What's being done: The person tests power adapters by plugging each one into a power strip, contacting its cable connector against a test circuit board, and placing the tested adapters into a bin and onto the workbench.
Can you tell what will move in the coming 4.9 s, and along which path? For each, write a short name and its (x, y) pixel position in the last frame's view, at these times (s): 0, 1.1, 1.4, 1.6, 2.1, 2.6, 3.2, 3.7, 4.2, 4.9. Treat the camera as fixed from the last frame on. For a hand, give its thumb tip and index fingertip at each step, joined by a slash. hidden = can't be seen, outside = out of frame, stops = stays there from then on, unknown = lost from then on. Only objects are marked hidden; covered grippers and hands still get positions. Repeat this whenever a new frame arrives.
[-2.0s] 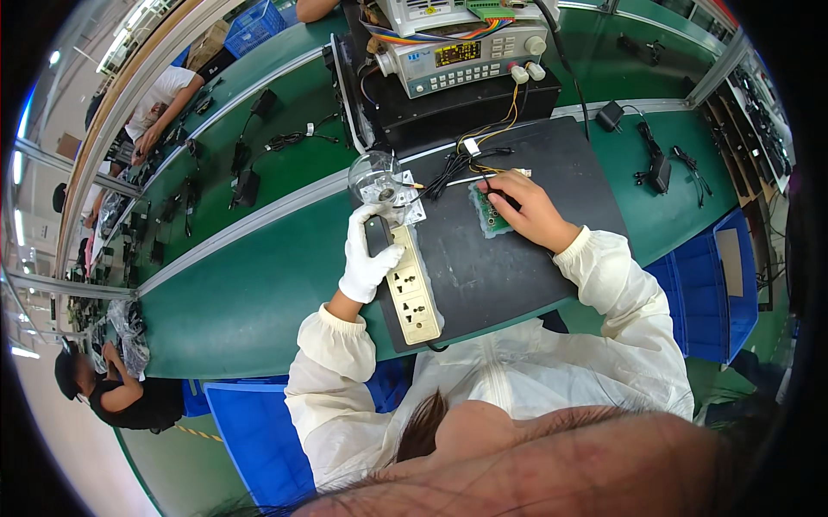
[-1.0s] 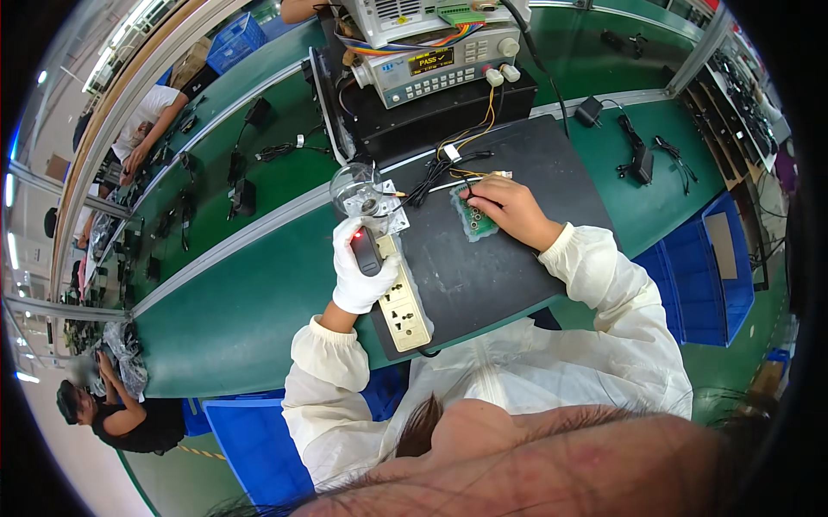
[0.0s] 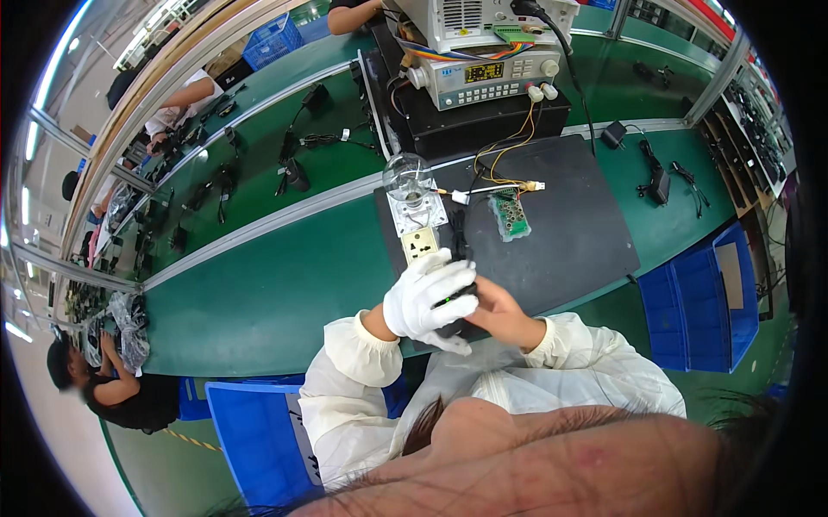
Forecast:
black power adapter with cable: (457, 292) (646, 171) (654, 186) stops
black power adapter with cable: (198, 199) (198, 199) (198, 199) (313, 159) (330, 221) (406, 304) (403, 241) (411, 239) (407, 240) (404, 242)
left hand: (470, 354)/(481, 306) (394, 225)/(382, 205) (363, 183)/(355, 167) (347, 160)/(325, 158) (329, 210)/(331, 192) (398, 290)/(423, 276) (385, 211)/(396, 210) (396, 211)/(410, 213) (381, 216)/(409, 218) (381, 218)/(402, 216)
right hand: (465, 309)/(452, 271) (643, 179)/(653, 165) (632, 218)/(636, 199) (593, 245)/(593, 232) (594, 248)/(592, 238) (507, 359)/(480, 350) (493, 302)/(485, 320) (505, 196)/(503, 191) (506, 207)/(506, 196) (512, 203)/(508, 197)

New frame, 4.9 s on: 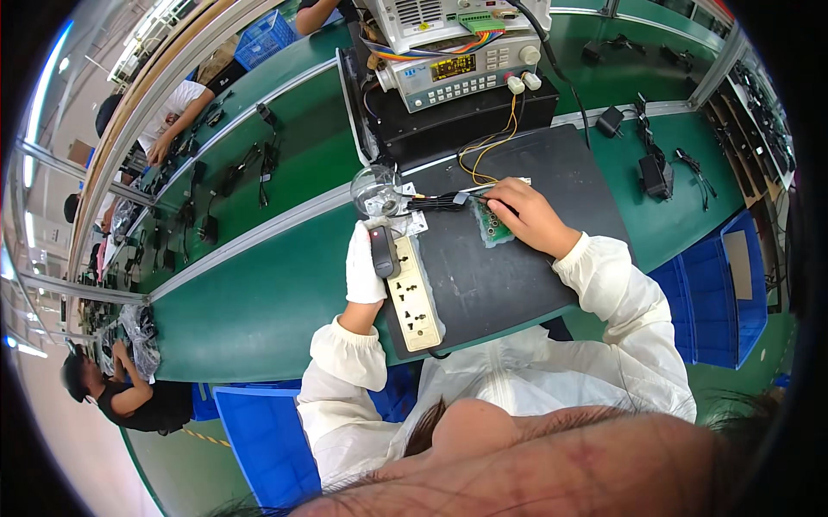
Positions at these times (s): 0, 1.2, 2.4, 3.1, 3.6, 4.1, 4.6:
black power adapter with cable: (383, 252) (382, 251) (440, 297) (684, 182) stops
black power adapter with cable: (208, 229) (208, 229) (208, 229) (208, 229) (208, 229) (238, 215) (282, 287)
left hand: (361, 227)/(383, 223) (358, 227)/(382, 222) (447, 321)/(448, 291) (387, 265)/(373, 226) (338, 207)/(318, 191) (261, 198)/(249, 188) (273, 241)/(287, 227)
right hand: (495, 205)/(492, 197) (497, 208)/(491, 199) (449, 307)/(438, 268) (685, 189)/(699, 187) (681, 193)/(686, 184) (550, 267)/(546, 261) (546, 269)/(542, 248)

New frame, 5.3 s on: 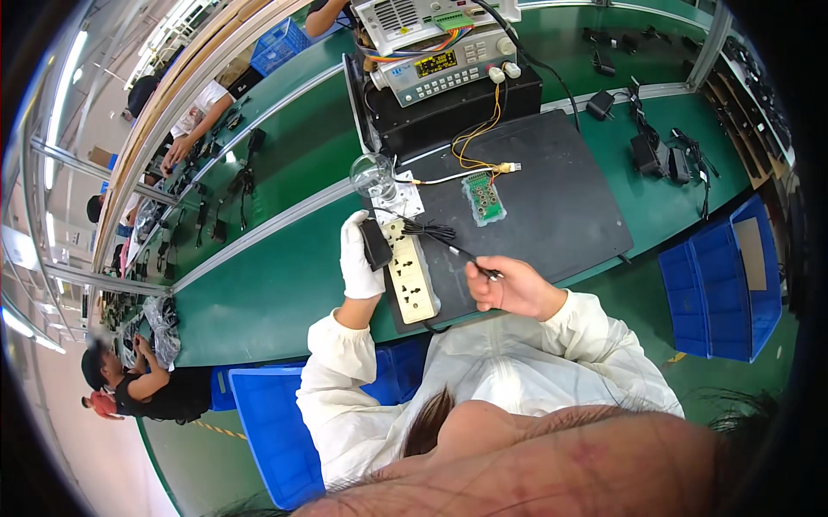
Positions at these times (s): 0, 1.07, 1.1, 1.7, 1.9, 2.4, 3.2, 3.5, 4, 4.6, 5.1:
black power adapter with cable: (374, 243) (378, 227) (377, 226) (377, 224) (376, 223) (379, 226) (380, 227) (381, 228) (382, 228) (367, 238) (430, 255)
left hand: (350, 226)/(364, 214) (372, 218)/(390, 208) (371, 218)/(390, 209) (367, 219)/(390, 210) (365, 218)/(389, 208) (364, 219)/(390, 208) (366, 218)/(392, 212) (364, 217)/(389, 210) (366, 221)/(383, 207) (394, 236)/(377, 219) (423, 272)/(424, 248)
right hand: (483, 257)/(475, 275) (486, 183)/(483, 176) (486, 183)/(484, 176) (488, 187)/(488, 177) (485, 188)/(484, 178) (486, 192)/(485, 182) (492, 183)/(490, 174) (490, 186)/(489, 174) (489, 191)/(486, 179) (485, 186)/(483, 177) (432, 274)/(430, 243)

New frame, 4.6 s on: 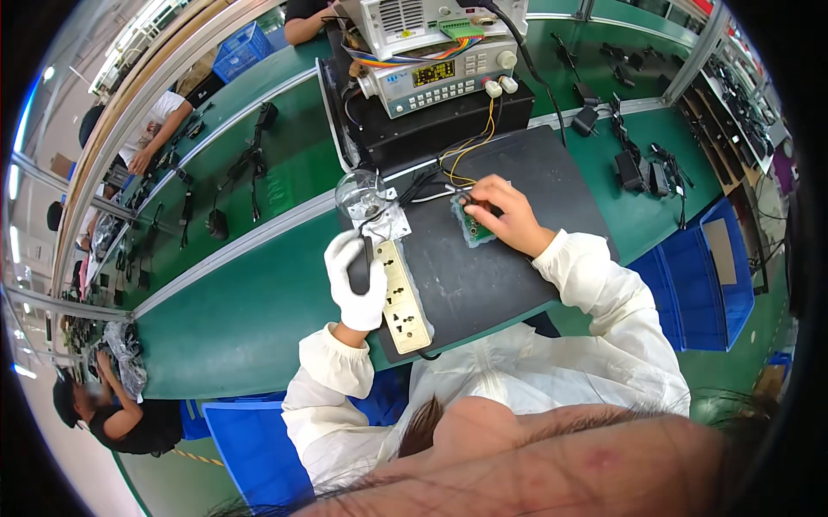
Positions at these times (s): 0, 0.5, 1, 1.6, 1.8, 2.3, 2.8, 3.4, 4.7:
black power adapter with cable: (360, 269) (429, 283) (627, 194) (662, 149) (662, 163) stops
black power adapter with cable: (217, 225) (217, 225) (217, 225) (217, 225) (217, 225) (228, 222) (265, 274) (446, 404) (419, 257)
left hand: (379, 262)/(362, 244) (413, 298)/(418, 275) (369, 254)/(353, 231) (346, 244)/(331, 232) (320, 231)/(303, 218) (249, 204)/(238, 198) (257, 233)/(263, 216) (327, 332)/(367, 325) (353, 232)/(374, 225)
right hand: (476, 206)/(473, 196) (425, 301)/(418, 267) (616, 206)/(628, 187) (654, 157)/(666, 151) (636, 187)/(626, 181) (537, 256)/(535, 254) (545, 254)/(537, 254) (462, 371)/(428, 339) (474, 196)/(472, 188)

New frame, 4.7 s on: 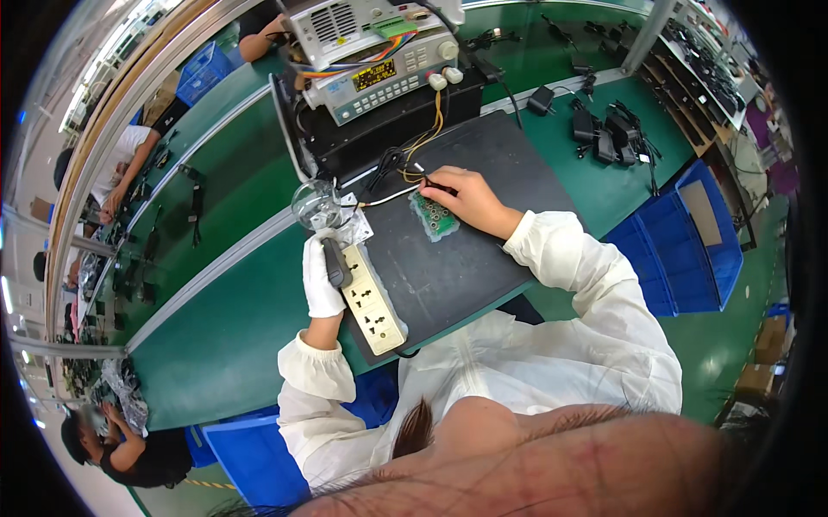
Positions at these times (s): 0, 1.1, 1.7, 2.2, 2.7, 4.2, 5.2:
black power adapter with cable: (336, 262) (330, 263) (328, 264) (329, 263) (324, 263) (388, 296) (610, 110)
black power adapter with cable: (583, 110) (588, 104) (601, 95) (601, 108) (607, 125) (607, 125) hidden
left hand: (316, 244)/(336, 235) (303, 241)/(328, 232) (305, 241)/(333, 233) (308, 240)/(332, 230) (357, 254)/(316, 231) (404, 308)/(391, 266) (316, 256)/(307, 237)
right hand: (429, 192)/(427, 184) (561, 97)/(570, 94) (602, 81)/(616, 68) (600, 96)/(611, 93) (429, 203)/(428, 193) (402, 308)/(381, 270) (562, 128)/(584, 119)

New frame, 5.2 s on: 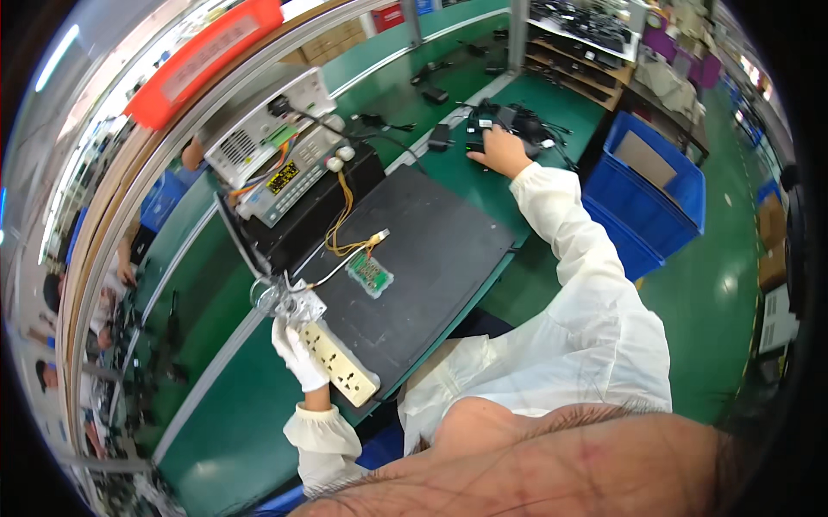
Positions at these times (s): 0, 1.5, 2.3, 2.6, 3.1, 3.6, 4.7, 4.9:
black power adapter with cable: (175, 372) (199, 354) (345, 380) (297, 357) (306, 337) stops
left hand: (292, 332)/(282, 319) (187, 349)/(187, 346) (308, 374)/(327, 354) (273, 350)/(280, 337) (291, 318)/(297, 311) (288, 325)/(300, 313) (279, 328)/(301, 314) (279, 329)/(301, 313)
right hand: (475, 156)/(493, 139) (425, 303)/(420, 301) (410, 369)/(390, 374) (400, 330)/(395, 349) (380, 320)/(377, 329) (370, 257)/(365, 253) (374, 249)/(370, 242) (380, 250)/(375, 243)

